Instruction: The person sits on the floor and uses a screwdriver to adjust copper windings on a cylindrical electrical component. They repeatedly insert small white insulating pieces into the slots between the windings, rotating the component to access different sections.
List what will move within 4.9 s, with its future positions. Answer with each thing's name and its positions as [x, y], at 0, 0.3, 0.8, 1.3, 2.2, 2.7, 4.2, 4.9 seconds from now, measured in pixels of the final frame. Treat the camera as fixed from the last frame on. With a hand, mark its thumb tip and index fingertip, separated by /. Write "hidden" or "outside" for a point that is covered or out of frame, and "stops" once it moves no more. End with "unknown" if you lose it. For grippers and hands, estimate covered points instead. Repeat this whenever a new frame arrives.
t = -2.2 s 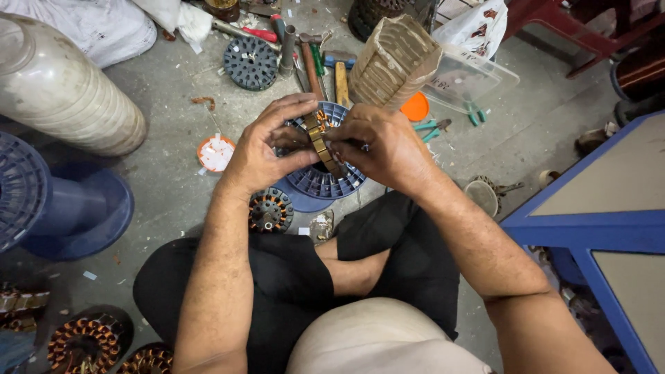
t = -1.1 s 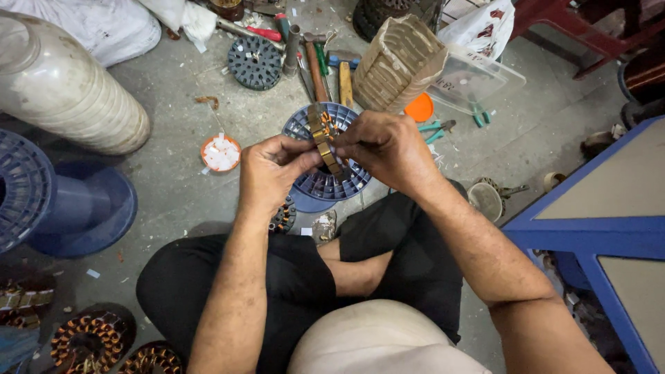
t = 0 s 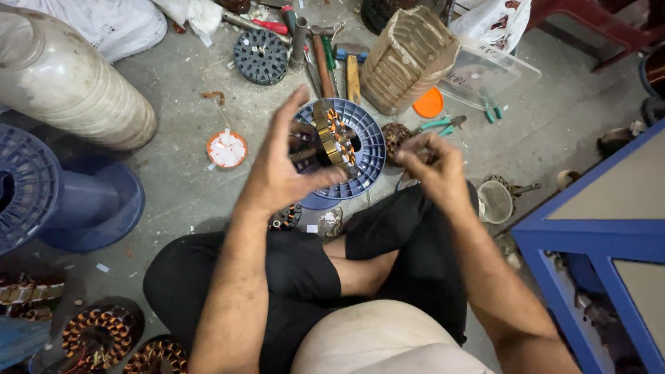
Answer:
left hand: [340, 181]/[298, 94] [359, 185]/[315, 99] [315, 170]/[272, 97] [223, 151]/[219, 141] [227, 103]/[222, 98] [369, 184]/[373, 170] [321, 152]/[331, 100] [326, 157]/[331, 104]
right hand: [399, 156]/[403, 148] [376, 188]/[382, 179] [363, 200]/[373, 180] [364, 201]/[366, 188] [362, 207]/[363, 194] [387, 174]/[376, 167] [359, 154]/[353, 139] [351, 153]/[344, 142]

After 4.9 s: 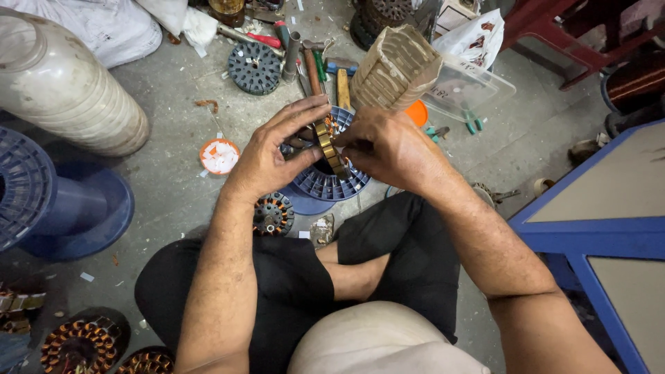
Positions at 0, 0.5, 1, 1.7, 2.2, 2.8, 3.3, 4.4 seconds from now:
left hand: [324, 160]/[329, 109] [323, 163]/[331, 107] [325, 164]/[332, 106] [328, 163]/[332, 107] [327, 163]/[331, 107] [326, 164]/[331, 109] [327, 163]/[335, 106] [317, 155]/[311, 145]

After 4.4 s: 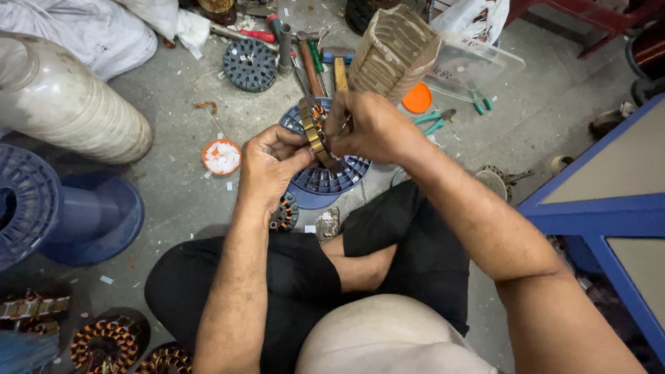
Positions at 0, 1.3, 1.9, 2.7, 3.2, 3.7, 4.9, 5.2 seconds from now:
small white insulating strip: hidden hidden [359, 148] [363, 178] [373, 179] [361, 176] [355, 152] [354, 145]
left hand: [310, 152]/[303, 143] [356, 172]/[314, 101] [214, 147]/[208, 137] [233, 166]/[211, 160] [208, 159]/[211, 149] [206, 158]/[210, 150] [349, 176]/[347, 164] [315, 141]/[309, 118]
right hand: [333, 147]/[336, 128] [349, 131]/[345, 118] [366, 159]/[365, 148] [372, 182]/[369, 172] [379, 188]/[375, 179] [369, 187]/[365, 178] [362, 173]/[364, 163] [362, 153]/[360, 136]

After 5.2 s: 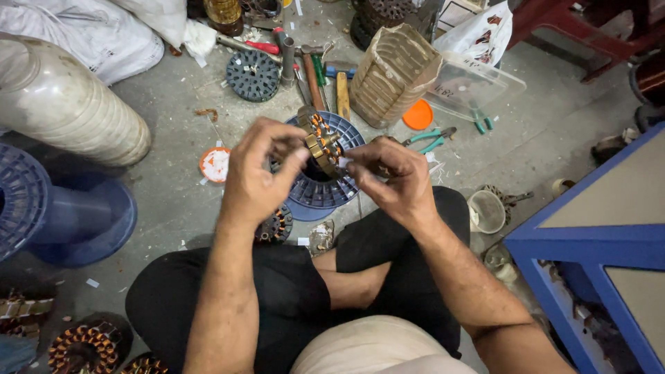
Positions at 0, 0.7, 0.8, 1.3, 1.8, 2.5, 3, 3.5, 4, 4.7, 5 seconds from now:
small white insulating strip: [343, 162] [319, 145] [318, 143] hidden hidden hidden hidden hidden hidden hidden hidden
left hand: [305, 157]/[299, 135] [310, 161]/[303, 114] [310, 161]/[304, 114] [310, 160]/[303, 116] [310, 165]/[303, 111] [315, 167]/[305, 112] [314, 165]/[305, 113] [314, 166]/[306, 113] [314, 167]/[305, 110] [303, 157]/[299, 149] [302, 156]/[300, 150]
right hand: [351, 170]/[350, 154] [337, 160]/[330, 148] [336, 159]/[327, 148] [332, 154]/[325, 146] [330, 148]/[328, 145] [333, 151]/[322, 140] [328, 161]/[322, 144] [328, 164]/[326, 148] [327, 162]/[322, 148] [326, 157]/[326, 146] [325, 157]/[327, 145]

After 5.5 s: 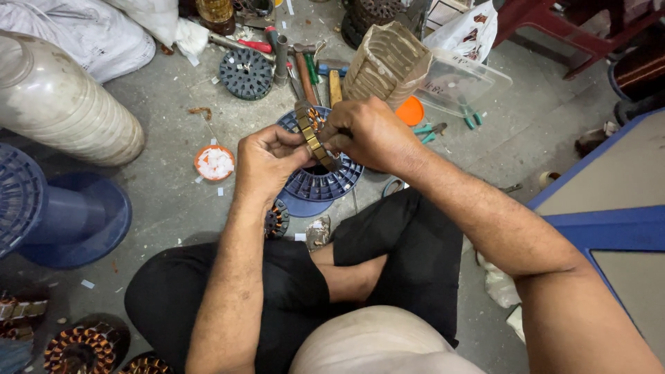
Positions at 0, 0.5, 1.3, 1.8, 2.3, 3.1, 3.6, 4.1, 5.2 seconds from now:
copper-wound stator with shaft: [316, 137] [319, 134] [328, 138] [327, 134] [327, 134] [327, 134] [327, 134] [327, 134] [331, 140]
small white insulating piece: hidden hidden hidden hidden hidden [246, 125] [397, 180] hidden hidden
left hand: [308, 147]/[303, 141] [311, 146]/[303, 136] [351, 178]/[315, 91] [305, 164]/[275, 98] [221, 162]/[218, 157] [243, 128]/[237, 120] [397, 181]/[395, 171] [370, 185]/[365, 176] [323, 144]/[317, 109]
right hand: [334, 145]/[329, 136] [334, 137]/[324, 115] [375, 159]/[376, 153] [374, 162]/[376, 154] [384, 176]/[385, 171] [388, 180]/[388, 175] [401, 190]/[403, 176] [376, 190]/[378, 183] [345, 140]/[334, 125]

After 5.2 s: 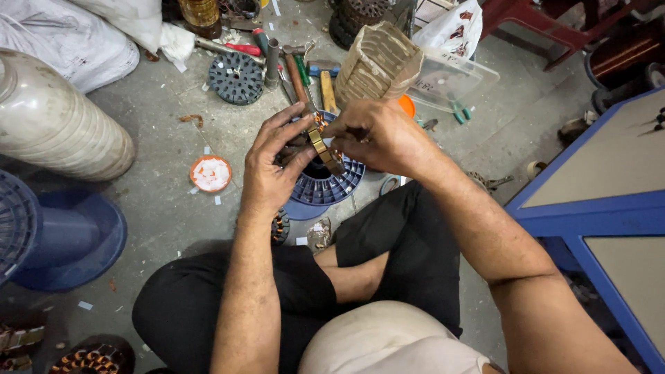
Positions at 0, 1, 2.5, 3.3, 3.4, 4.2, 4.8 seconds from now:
left hand: [317, 153]/[310, 119] [318, 152]/[310, 119] [319, 158]/[310, 117] [319, 156]/[310, 116] [319, 154]/[309, 116] [308, 161]/[302, 150] [308, 152]/[305, 146]
right hand: [338, 148]/[328, 134] [332, 144]/[332, 139] [337, 145]/[327, 138] [330, 157]/[336, 148] [333, 154]/[332, 146] [333, 157]/[329, 142] [334, 149]/[331, 139]

